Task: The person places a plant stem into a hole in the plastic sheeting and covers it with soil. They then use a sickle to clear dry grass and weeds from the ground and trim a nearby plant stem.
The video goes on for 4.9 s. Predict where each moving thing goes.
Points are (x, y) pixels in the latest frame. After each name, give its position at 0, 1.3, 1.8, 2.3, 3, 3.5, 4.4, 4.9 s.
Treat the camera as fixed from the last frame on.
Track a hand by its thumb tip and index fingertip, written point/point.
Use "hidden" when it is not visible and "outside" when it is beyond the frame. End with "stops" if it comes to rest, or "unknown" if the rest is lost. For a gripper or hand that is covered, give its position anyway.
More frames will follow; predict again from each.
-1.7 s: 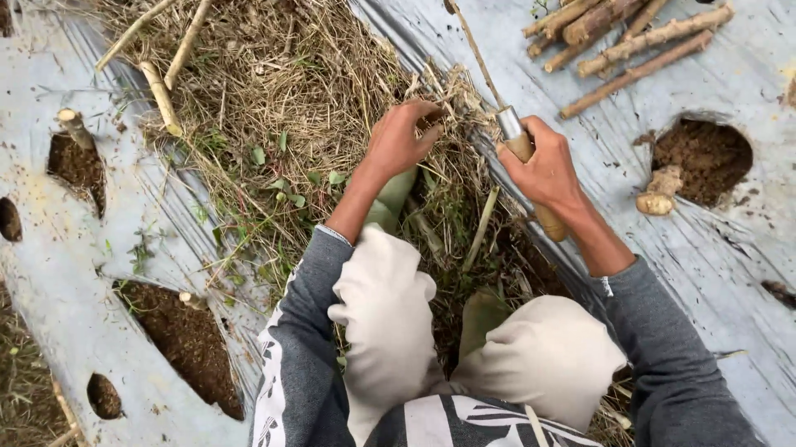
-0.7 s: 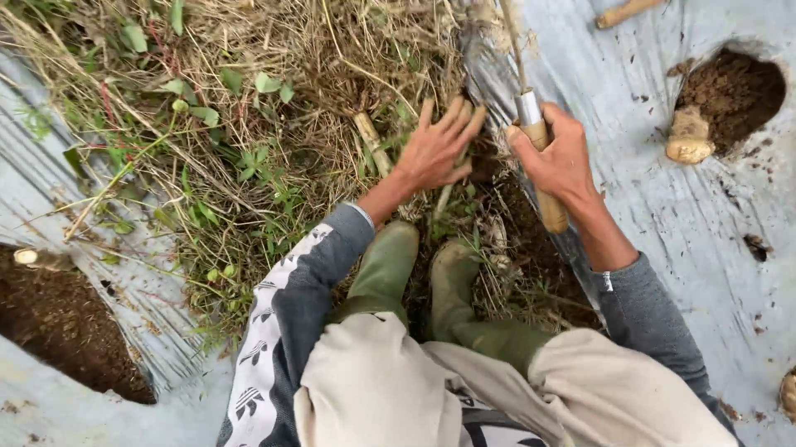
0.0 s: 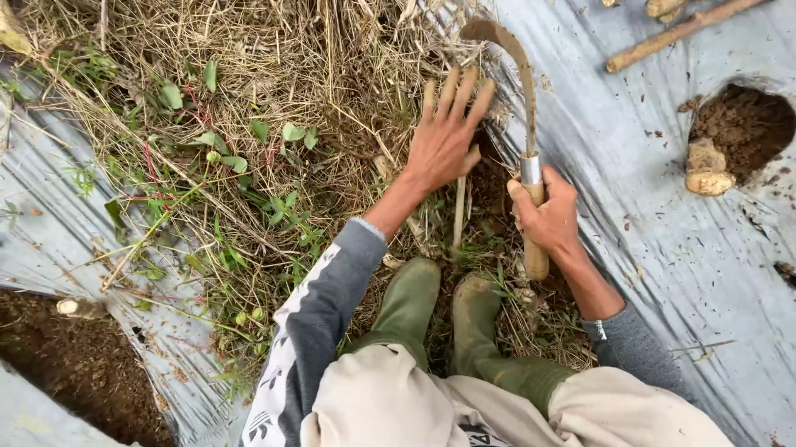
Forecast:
sickle with wooden handle: (531, 149) (469, 233) (506, 190) (476, 174) (460, 177) (472, 158) (493, 190) (486, 235)
thin pale stick: (459, 209) (427, 185) (466, 199) (430, 194) (415, 219) (409, 229) stops
clump of dry grass: (417, 87) (350, 111) (377, 113) (352, 92) (334, 110) (344, 101) (336, 109) (339, 124)
left hand: (469, 144)/(487, 85) (359, 159)/(367, 161) (440, 173)/(448, 142) (393, 146)/(386, 147) (372, 165)/(367, 167) (376, 159)/(380, 142) (391, 168)/(395, 162) (386, 181)/(392, 164)
right hand: (512, 186)/(515, 183) (468, 256)/(471, 261) (494, 216)/(495, 228) (470, 201)/(469, 207) (458, 206)/(459, 210) (464, 191)/(465, 199) (488, 227)/(490, 237) (488, 258)/(491, 267)

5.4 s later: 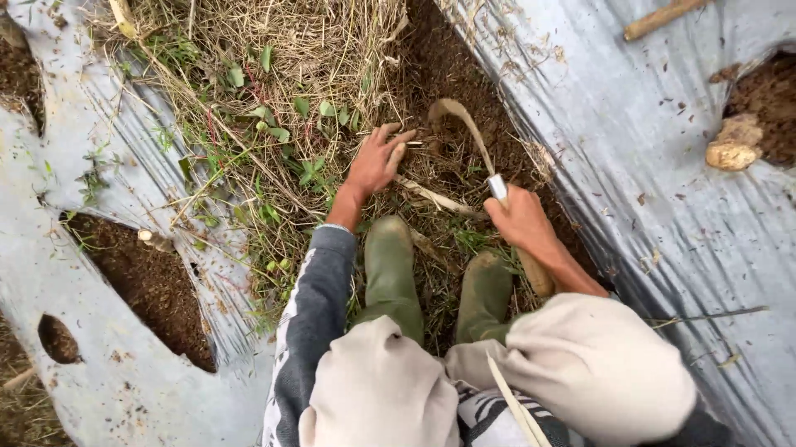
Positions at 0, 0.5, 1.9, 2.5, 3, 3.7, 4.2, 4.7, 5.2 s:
sickle with wooden handle: (491, 174) (493, 119) (452, 18) (432, 56) (427, 10) outside outside (390, 14) (417, 3)
clump of dry grass: (367, 87) (365, 56) outside outside outside outside outside outside (324, 2)
left hand: (404, 147)/(416, 134) (401, 103)/(398, 123) (361, 26)/outside (338, 23)/outside (332, 40)/(343, 9) (335, 47)/(334, 11) (334, 51)/(330, 19) (337, 58)/(331, 28) (339, 57)/(333, 26)
right hand: (489, 203)/(497, 213) (490, 152)/(499, 161) (433, 44)/(445, 60) (422, 72)/(432, 87) (410, 33)/(416, 47) (392, 7)/(397, 19) (388, 2)/(394, 18) (386, 29)/(393, 41) (404, 25)/(408, 35)

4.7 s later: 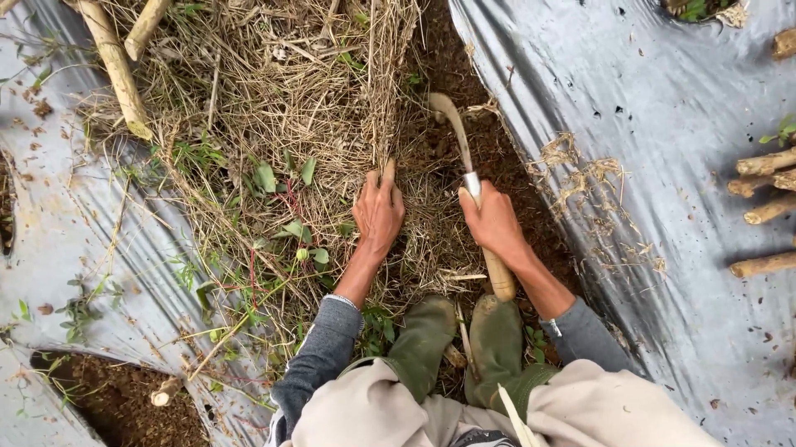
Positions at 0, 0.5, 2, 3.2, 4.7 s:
sickle with wooden handle: (469, 173) (511, 184) (527, 223) (521, 145) (472, 61)
clump of dry grass: (382, 124) (386, 134) (393, 148) (399, 123) (357, 49)
left hand: (391, 187)/(391, 160) (393, 186)/(393, 159) (439, 210)/(444, 190) (422, 181)/(424, 180) (374, 107)/(378, 76)
right hand: (465, 189)/(467, 197) (494, 203)/(495, 210) (521, 252)/(522, 261) (512, 171)/(517, 166) (454, 87)/(455, 99)

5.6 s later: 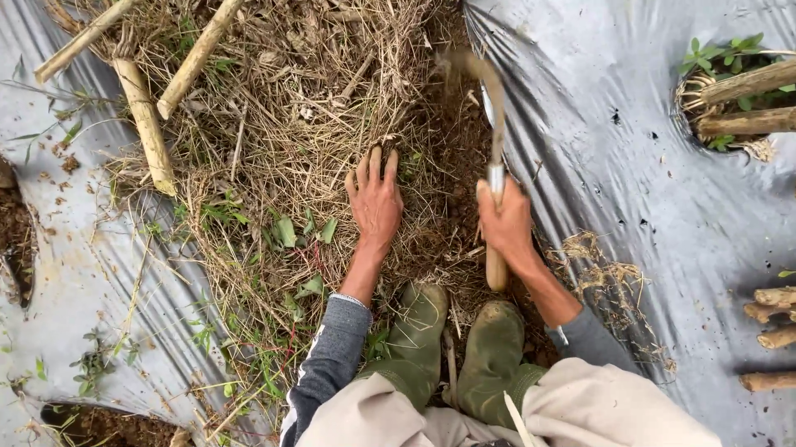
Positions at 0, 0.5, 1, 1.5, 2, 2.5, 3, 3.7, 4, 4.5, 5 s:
sickle with wooden handle: (496, 161) (487, 154) (470, 205) (500, 206) (488, 230) (504, 215) (497, 162) (462, 151) (477, 158) (484, 209) (519, 205)
clump of dry grass: (379, 124) (380, 126) (374, 131) (384, 126) (369, 134) (371, 132) (381, 116) (366, 91) (361, 96) (362, 136) (370, 132)
left hand: (387, 182)/(394, 155) (380, 185)/(393, 158) (370, 190)/(387, 160) (412, 182)/(435, 143) (413, 185)/(414, 151) (412, 185)/(410, 152) (434, 175)/(425, 135) (406, 139)/(382, 106) (404, 144)/(381, 111) (421, 211)/(400, 171) (422, 215)/(402, 178)
right hand: (481, 191)/(479, 196) (471, 188)/(469, 197) (465, 226)/(466, 234) (488, 234)/(488, 241) (483, 254)/(483, 259) (489, 245)/(489, 251) (484, 188)/(491, 201) (457, 171)/(457, 179) (465, 190)/(466, 196) (481, 235)/(482, 240) (508, 232)/(513, 244)

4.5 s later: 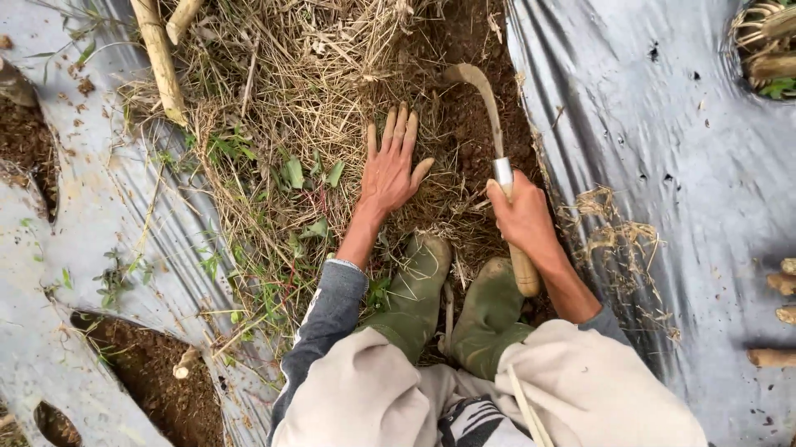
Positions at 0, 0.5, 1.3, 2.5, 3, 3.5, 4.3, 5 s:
sickle with wooden handle: (500, 155) (538, 151) (605, 129) (746, 77) (697, 59) (741, 102) (752, 255) (759, 291)
clump of dry grass: (379, 68) (389, 66) outside stops
left hand: (435, 155)/(416, 111) (437, 161)/(419, 120) (415, 127)/(407, 124) (656, 40)/(627, 35) (669, 44)/(642, 30) (660, 53)/(631, 46) (745, 28)/(743, 26) outside
right hand: (494, 183)/(495, 189) (522, 180)/(527, 194) (587, 163)/(594, 174) (720, 113)/(727, 135) (683, 126)/(685, 152) (712, 139)/(722, 142) (671, 253)/(655, 257) (677, 261)/(658, 267)

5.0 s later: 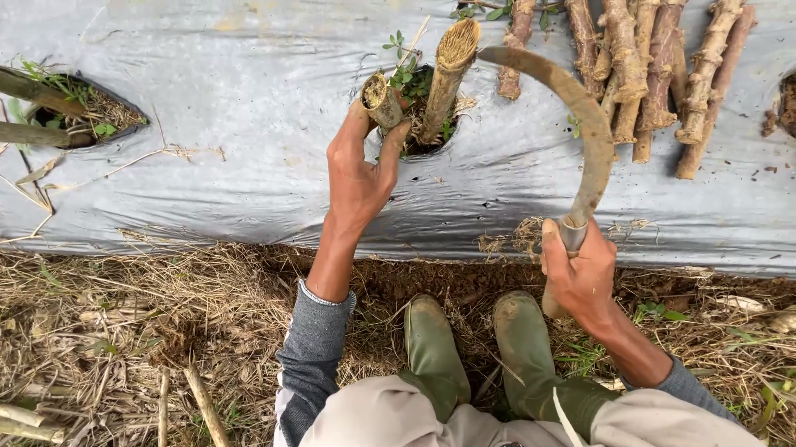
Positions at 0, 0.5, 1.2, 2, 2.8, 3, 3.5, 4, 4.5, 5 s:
sickle with wooden handle: (592, 186) (530, 210) (540, 215) (594, 201) (506, 206) (616, 210) (506, 210) (642, 191) (520, 206) (564, 193)
thick slant-cut cassava stem: (445, 84) (441, 83) (428, 180) (417, 241) (404, 254) (404, 259) (401, 253) (337, 205) (305, 174) (436, 242)
left hand: (405, 125)/(393, 93) (462, 118)/(425, 58) (430, 180)/(434, 159) (416, 252)/(415, 249) (424, 273)/(420, 274) (426, 273)/(421, 276) (422, 270)/(413, 276) (352, 211)/(333, 215) (327, 173)/(306, 165) (446, 259)/(451, 255)
right hand: (544, 233)/(545, 245) (528, 250)/(530, 262) (534, 253)/(532, 247) (547, 242)/(548, 243) (520, 246)/(518, 248) (552, 243)/(549, 247) (514, 252)/(513, 254) (553, 251)/(548, 257) (523, 250)/(519, 254) (539, 240)/(536, 248)

